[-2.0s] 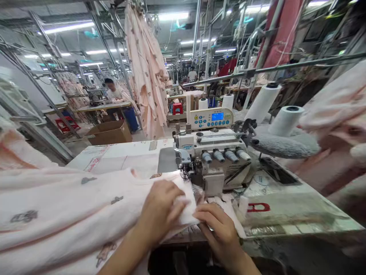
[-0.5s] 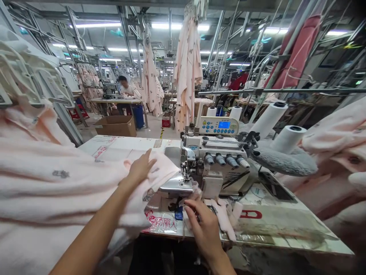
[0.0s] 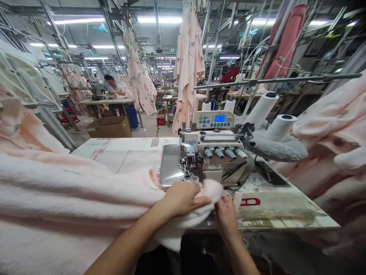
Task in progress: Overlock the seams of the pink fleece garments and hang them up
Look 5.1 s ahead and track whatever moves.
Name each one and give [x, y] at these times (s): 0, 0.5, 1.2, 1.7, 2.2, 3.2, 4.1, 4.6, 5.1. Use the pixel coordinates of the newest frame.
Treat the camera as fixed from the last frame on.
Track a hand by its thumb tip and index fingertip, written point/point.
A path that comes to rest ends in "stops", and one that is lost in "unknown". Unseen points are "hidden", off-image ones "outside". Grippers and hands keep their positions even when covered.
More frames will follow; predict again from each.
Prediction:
pink fleece garment: [80, 195] [83, 190] [122, 73] stops
pink fleece garment: hidden hidden hidden hidden outside [3, 245] [105, 184] [106, 183] [112, 181]
left hand: [209, 202]/[195, 205] [122, 169]/[120, 158] [161, 209]/[163, 200] unknown
right hand: [212, 192]/[204, 198] [179, 205]/[183, 196] [253, 256]/[250, 251] unknown

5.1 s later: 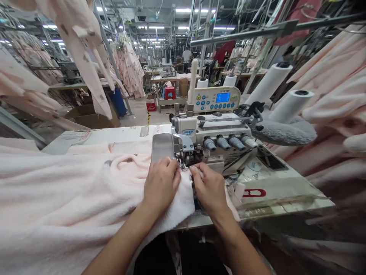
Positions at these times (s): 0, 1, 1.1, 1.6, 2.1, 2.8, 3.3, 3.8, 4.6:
pink fleece garment: [80, 195] [66, 210] [68, 206] [80, 201] [88, 204] [71, 212] [50, 220] [76, 210] [73, 207]
left hand: [177, 169]/[178, 172] [177, 169]/[176, 171] [178, 169]/[176, 172] [177, 165]/[175, 168] [187, 213]/[197, 201] [190, 222]/[200, 216] [192, 199]/[193, 182] [190, 197]/[194, 183] [167, 149]/[167, 148]
right hand: [194, 167]/[192, 171] [193, 190]/[189, 192] [194, 191]/[191, 181] [194, 185]/[186, 171] [192, 201]/[193, 191] [199, 211]/[196, 219] [204, 210]/[196, 210] [203, 204]/[195, 205] [196, 180]/[190, 179]

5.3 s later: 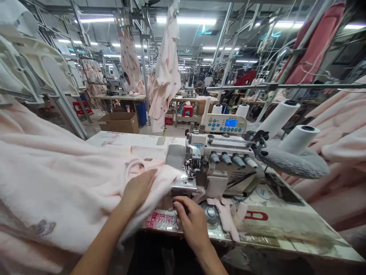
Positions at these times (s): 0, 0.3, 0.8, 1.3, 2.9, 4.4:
pink fleece garment: [74, 183] [79, 189] [24, 198] stops
pink fleece garment: hidden hidden hidden hidden [82, 204] [121, 188]
left hand: [154, 176]/[156, 175] [196, 209]/[185, 212] unknown
right hand: [177, 204]/[173, 207] [201, 194]/[198, 209] unknown

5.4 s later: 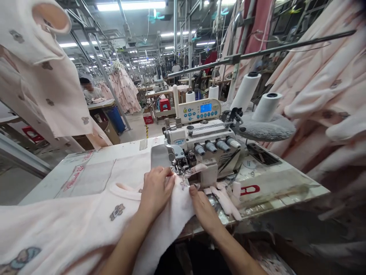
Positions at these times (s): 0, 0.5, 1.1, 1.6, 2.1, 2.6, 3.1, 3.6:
pink fleece garment: [91, 229] [91, 224] [92, 230] [103, 225] [99, 224] [91, 234] [73, 238] [91, 225]
left hand: [173, 175]/[173, 180] [173, 175]/[174, 180] [174, 176]/[173, 181] [174, 173]/[174, 178] [172, 169]/[172, 173] [189, 219]/[196, 203] [187, 209]/[192, 205] [165, 167]/[165, 164]
right hand: [188, 185]/[189, 208] [187, 190]/[194, 207] [191, 196]/[184, 178] [193, 193]/[182, 179] [192, 188]/[182, 180] [192, 208]/[193, 185] [199, 205]/[192, 203] [195, 196]/[190, 195]

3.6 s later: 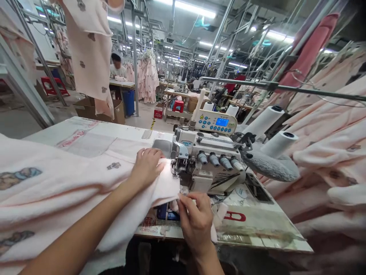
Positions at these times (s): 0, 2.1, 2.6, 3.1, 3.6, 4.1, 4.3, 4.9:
pink fleece garment: [74, 187] [83, 24] stops
pink fleece garment: hidden hidden outside hidden [5, 211] [50, 193] [69, 188] [81, 184]
right hand: [182, 199]/[178, 197] outside outside outside [179, 192]/[179, 193] [182, 180]/[181, 188] [184, 176]/[181, 183] [184, 176]/[180, 180]

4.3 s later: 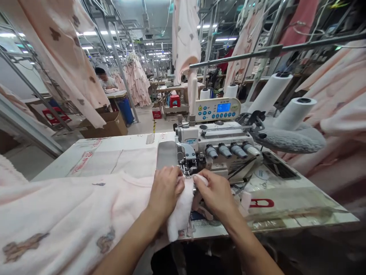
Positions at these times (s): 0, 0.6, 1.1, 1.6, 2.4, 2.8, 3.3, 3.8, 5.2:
pink fleece garment: [86, 218] [97, 211] [94, 217] [83, 220] [101, 204] [110, 201] [107, 208] [89, 218] [89, 207]
left hand: [182, 177]/[183, 181] [180, 177]/[181, 181] [181, 175]/[182, 178] [178, 175]/[179, 179] [180, 172]/[180, 177] [179, 168]/[179, 174] [185, 206]/[195, 195] [194, 216]/[203, 211] [170, 144]/[166, 140]
right hand: [197, 175]/[196, 183] [197, 176]/[194, 180] [198, 175]/[197, 178] [193, 199]/[191, 215] [198, 193]/[188, 179] [199, 191]/[188, 178] [199, 206]/[199, 188] [201, 214]/[200, 196] [196, 197]/[190, 195]

